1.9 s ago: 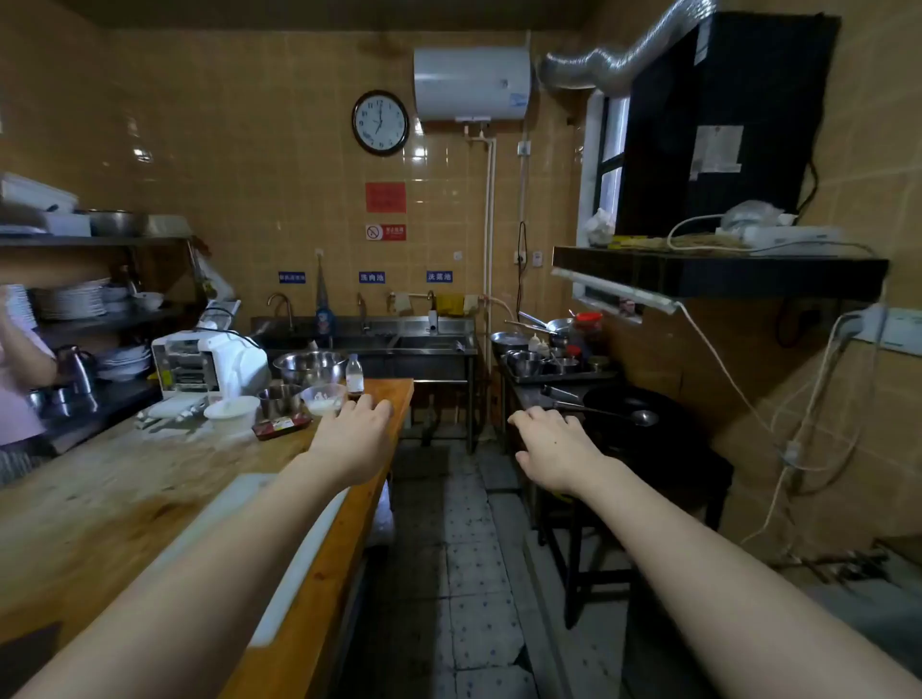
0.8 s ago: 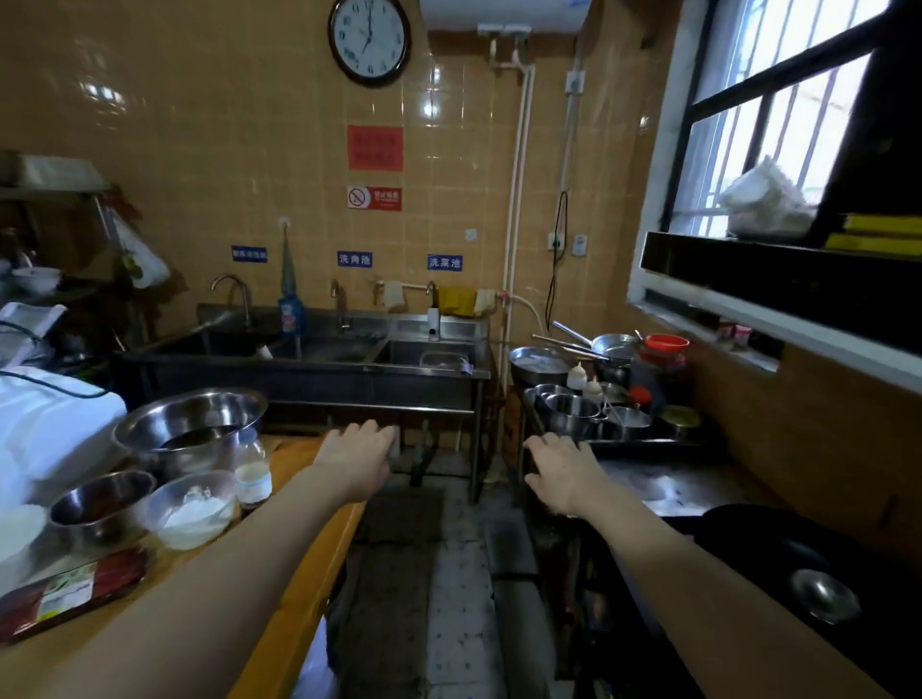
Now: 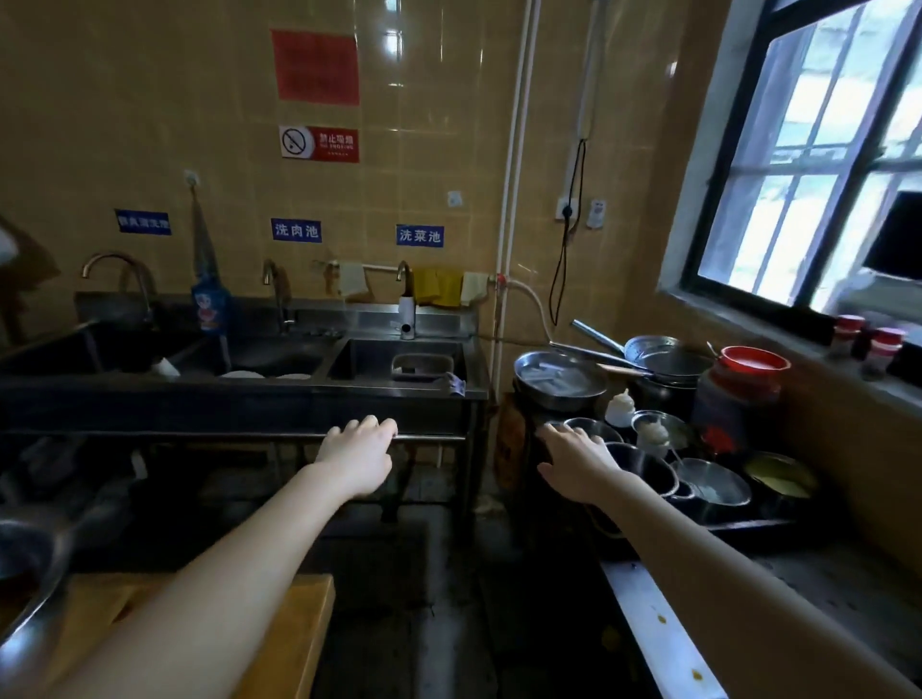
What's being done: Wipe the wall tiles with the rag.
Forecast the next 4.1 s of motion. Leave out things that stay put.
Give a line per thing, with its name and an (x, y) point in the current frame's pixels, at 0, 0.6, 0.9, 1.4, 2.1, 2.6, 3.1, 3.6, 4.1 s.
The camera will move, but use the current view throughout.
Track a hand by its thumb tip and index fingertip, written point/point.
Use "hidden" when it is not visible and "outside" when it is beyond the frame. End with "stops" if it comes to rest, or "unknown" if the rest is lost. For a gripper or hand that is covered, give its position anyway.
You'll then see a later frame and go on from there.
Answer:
grey rag: (455, 383) (455, 383) (455, 383) (446, 378) (445, 385) (490, 390) (552, 398) (673, 469) (889, 562)
left hand: (383, 447)/(394, 430) (404, 361)/(408, 356) (401, 358)/(403, 355) (394, 362)/(398, 363) (397, 365)/(402, 367) (434, 373)/(440, 373) (501, 381)/(509, 378) (604, 430)/(613, 426) (740, 482)/(751, 477)
right hand: (542, 462)/(542, 433) (492, 367)/(491, 356) (477, 366)/(478, 361) (453, 372)/(454, 367) (451, 380)/(450, 376) (495, 392)/(495, 383) (558, 406)/(560, 391) (683, 477)/(685, 462) (901, 575)/(903, 554)

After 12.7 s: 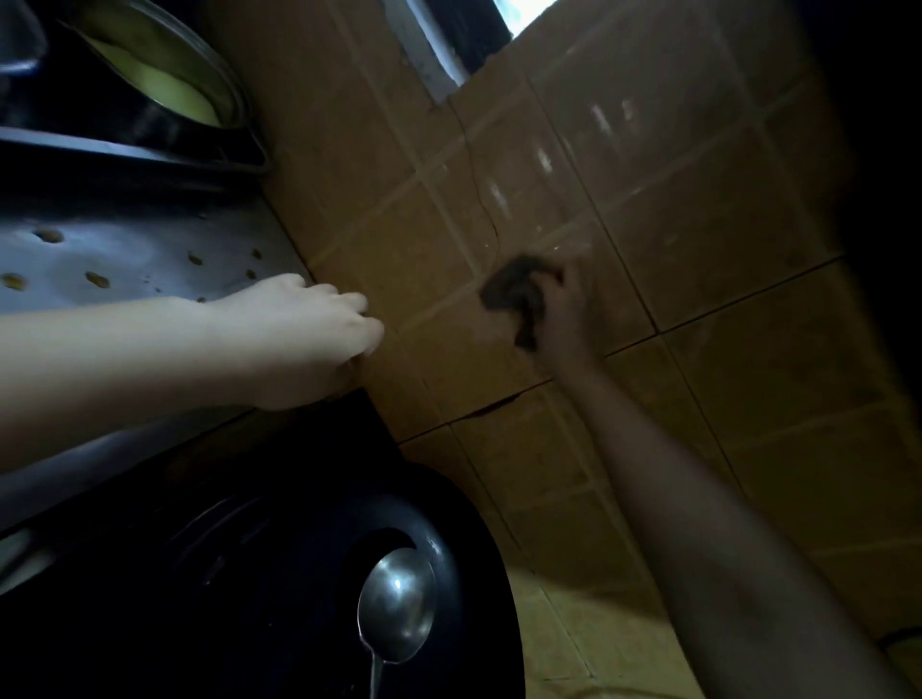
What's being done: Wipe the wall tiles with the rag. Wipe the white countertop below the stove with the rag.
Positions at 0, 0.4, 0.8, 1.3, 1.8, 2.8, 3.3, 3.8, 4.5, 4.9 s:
grey rag: hidden hidden hidden (536, 570) outside outside outside outside outside outside

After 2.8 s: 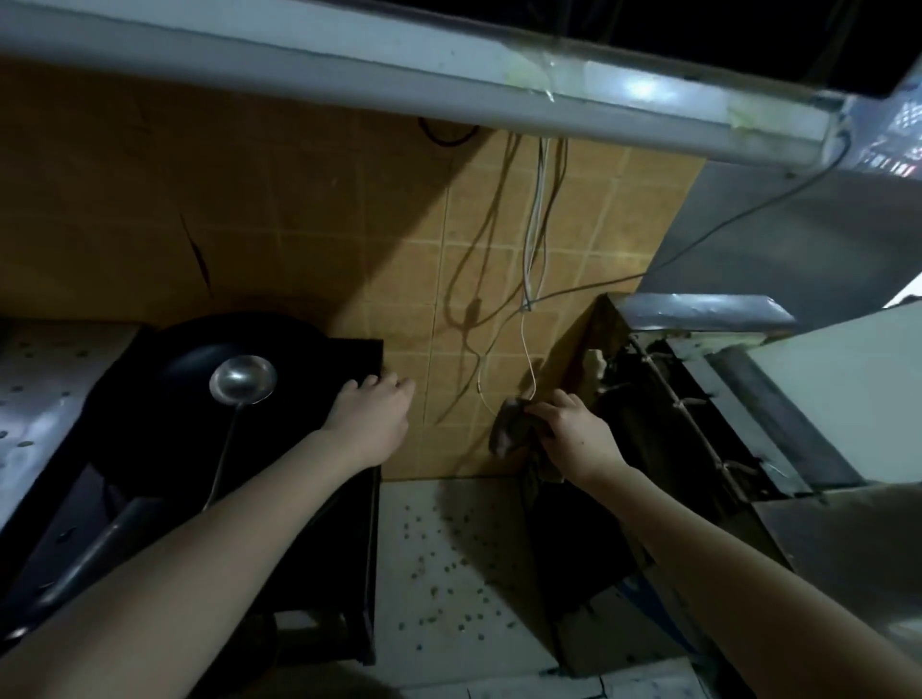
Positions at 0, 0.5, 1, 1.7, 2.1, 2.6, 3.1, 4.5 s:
grey rag: (516, 428) (503, 460) (536, 484) (487, 538) (462, 534) (451, 509) (444, 484) (400, 534)
left hand: (405, 403)/(408, 387) (396, 430)/(400, 419) (447, 473)/(445, 456) (438, 519)/(436, 501) (423, 528)/(423, 513) (411, 524)/(409, 511) (400, 526)/(396, 509) (398, 550)/(393, 537)
right hand: (539, 431)/(524, 411) (523, 459)/(512, 444) (554, 477)/(538, 468) (497, 545)/(489, 531) (470, 533)/(464, 527) (460, 507)/(456, 504) (453, 484)/(453, 483) (413, 545)/(401, 532)

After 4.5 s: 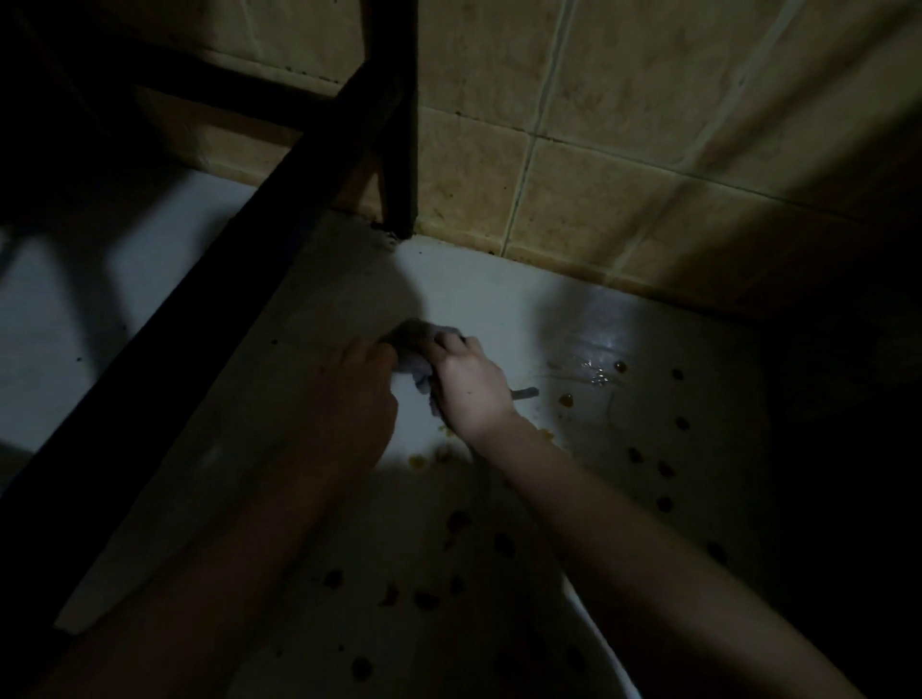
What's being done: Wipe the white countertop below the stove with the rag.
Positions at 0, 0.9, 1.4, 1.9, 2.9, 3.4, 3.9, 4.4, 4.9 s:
grey rag: (418, 350) (642, 384) (598, 406) (734, 452) (415, 458) (556, 488) (546, 506) (471, 482) (555, 427)
left hand: (391, 379)/(391, 346) (442, 427)/(444, 396) (453, 441)/(457, 404) (471, 446)/(480, 422) (315, 516)/(323, 466) unknown
right hand: (442, 388)/(421, 347) (657, 408)/(653, 395) (627, 434)/(614, 398) (756, 487)/(755, 464) (440, 496)/(415, 458) (587, 501)/(572, 488) (555, 538)/(549, 503) (491, 505)/(481, 497) (570, 445)/(569, 428)

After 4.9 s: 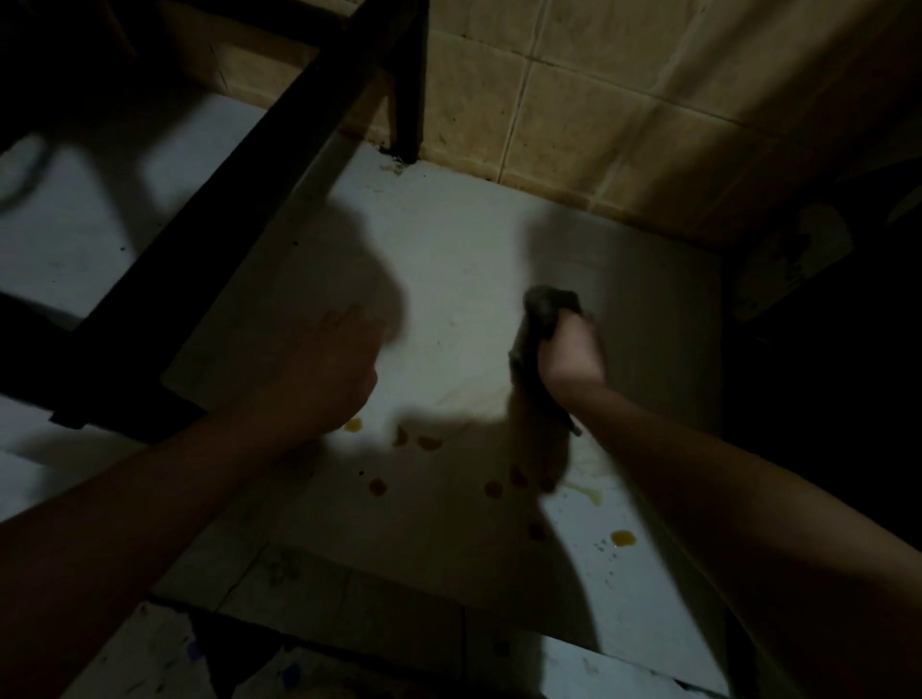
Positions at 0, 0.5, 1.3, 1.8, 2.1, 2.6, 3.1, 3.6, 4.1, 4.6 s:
grey rag: (540, 320) (452, 307) (417, 298) (589, 348) (659, 404) (444, 389) (524, 450) (622, 501) (456, 441) (345, 469)
left hand: (368, 362)/(375, 321) (359, 346)/(367, 300) (390, 341)/(398, 309) (382, 365)/(394, 338) (380, 369)/(385, 348) (363, 417)/(373, 382) (397, 431)/(397, 407) (406, 465)/(429, 441) (315, 500)/(335, 474) (259, 545)/(280, 494)
right hand: (552, 333)/(552, 323) (466, 314)/(464, 309) (433, 348)/(428, 296) (611, 362)/(598, 351) (675, 423)/(673, 408) (440, 433)/(450, 405) (539, 487)/(535, 449) (638, 538)/(638, 499) (457, 468)/(462, 442) (364, 496)/(340, 458)

